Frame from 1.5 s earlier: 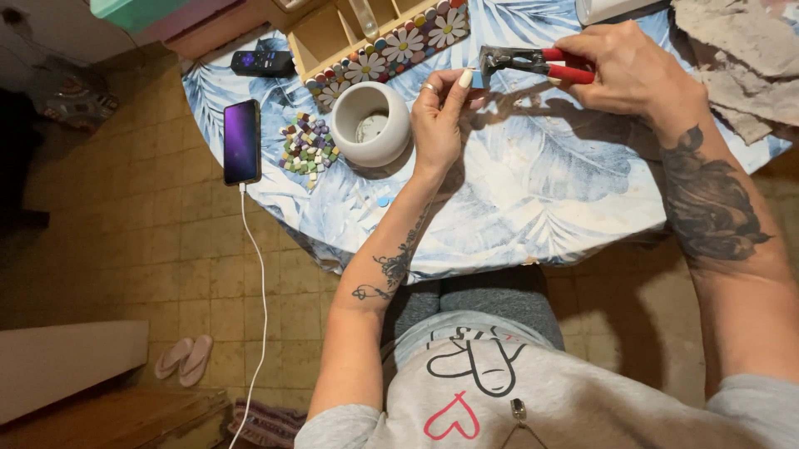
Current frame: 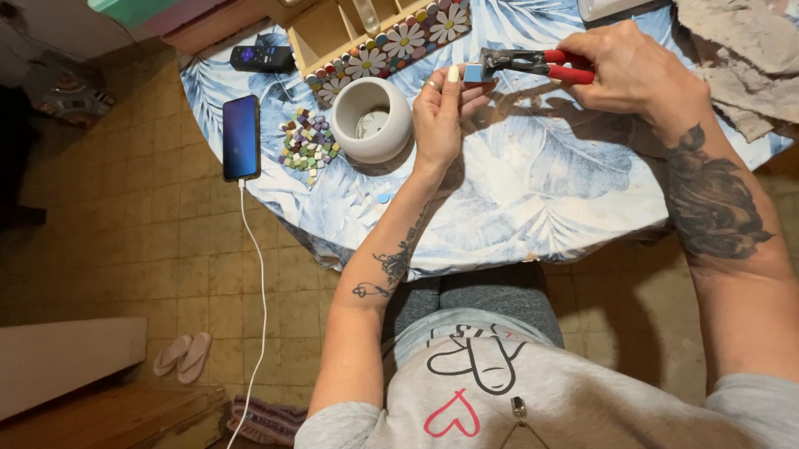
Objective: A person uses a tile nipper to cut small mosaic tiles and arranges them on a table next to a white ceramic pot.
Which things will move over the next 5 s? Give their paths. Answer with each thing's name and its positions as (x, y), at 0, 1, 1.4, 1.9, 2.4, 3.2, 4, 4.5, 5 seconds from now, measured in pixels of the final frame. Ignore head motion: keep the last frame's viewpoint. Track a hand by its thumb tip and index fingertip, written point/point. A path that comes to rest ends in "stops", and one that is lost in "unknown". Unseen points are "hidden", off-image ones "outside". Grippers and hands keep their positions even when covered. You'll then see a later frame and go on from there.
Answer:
red-handled tile nipper: (534, 64) (524, 71) (546, 28) (543, 29) (553, 21) (546, 28) (548, 27) (547, 27) (530, 59)
small blue mosaic tile: (474, 74) (472, 81) (470, 94) hidden hidden (467, 62) stops
left hand: (455, 72)/(469, 68) (468, 97)/(473, 68) (455, 97)/(465, 83) (457, 106)/(470, 90) (474, 77)/(475, 61) (469, 81)/(463, 49) (462, 74)/(457, 61) (466, 76)/(462, 62) (456, 71)/(456, 52)
right hand: (574, 81)/(562, 60) (564, 83)/(567, 59) (576, 61)/(582, 16) (573, 55)/(579, 18) (587, 48)/(587, 16) (582, 54)/(579, 23) (583, 57)/(581, 23) (582, 54)/(580, 23) (561, 83)/(549, 48)

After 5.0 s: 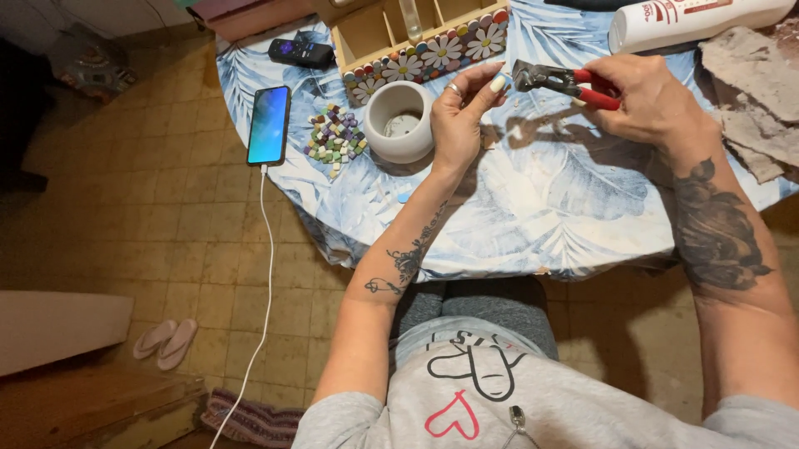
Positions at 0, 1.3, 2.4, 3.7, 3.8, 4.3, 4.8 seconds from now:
red-handled tile nipper: (564, 82) (555, 91) (554, 91) (555, 97) stops
left hand: (497, 83)/(499, 66) (494, 83)/(494, 72) (488, 85)/(490, 73) (495, 86)/(495, 100) (498, 89)/(495, 108) stops
right hand: (590, 107)/(583, 75) (580, 113)/(573, 79) (579, 113)/(574, 87) (582, 120)/(567, 88) (580, 121)/(567, 88) (575, 120)/(565, 89) (583, 117)/(581, 100)

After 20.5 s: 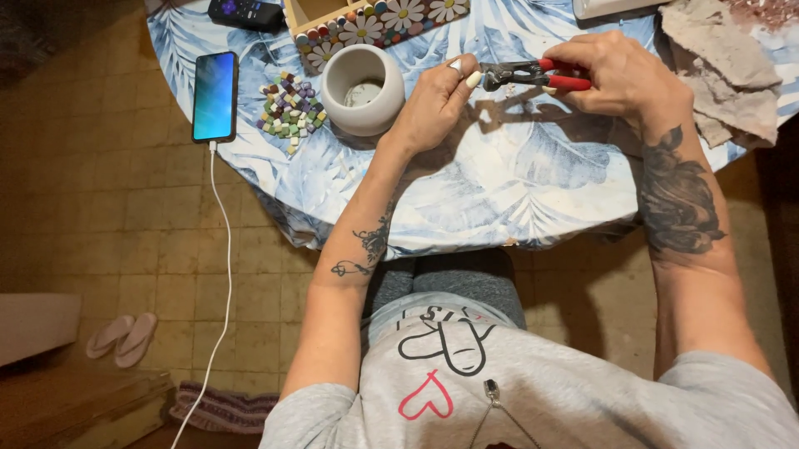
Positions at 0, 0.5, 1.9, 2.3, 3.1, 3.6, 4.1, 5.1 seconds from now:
red-handled tile nipper: (534, 75) (536, 75) (553, 24) (548, 28) (536, 97) (522, 125) (519, 139) (554, 108)
small blue mosaic tile: (481, 77) (480, 77) (477, 73) (480, 78) (334, 165) (332, 162) (324, 153) hidden
left hand: (476, 74)/(461, 93) (476, 74)/(460, 93) (454, 53)/(490, 74) (480, 77)/(497, 72) (333, 165)/(329, 166) (324, 171)/(323, 157) (318, 161)/(313, 145) (435, 85)/(438, 80)
right hand: (561, 93)/(544, 56) (564, 93)/(545, 59) (552, 52)/(554, 31) (549, 51)/(550, 29) (527, 115)/(516, 103) (510, 133)/(500, 133) (517, 138)/(504, 133) (519, 151)/(499, 130)

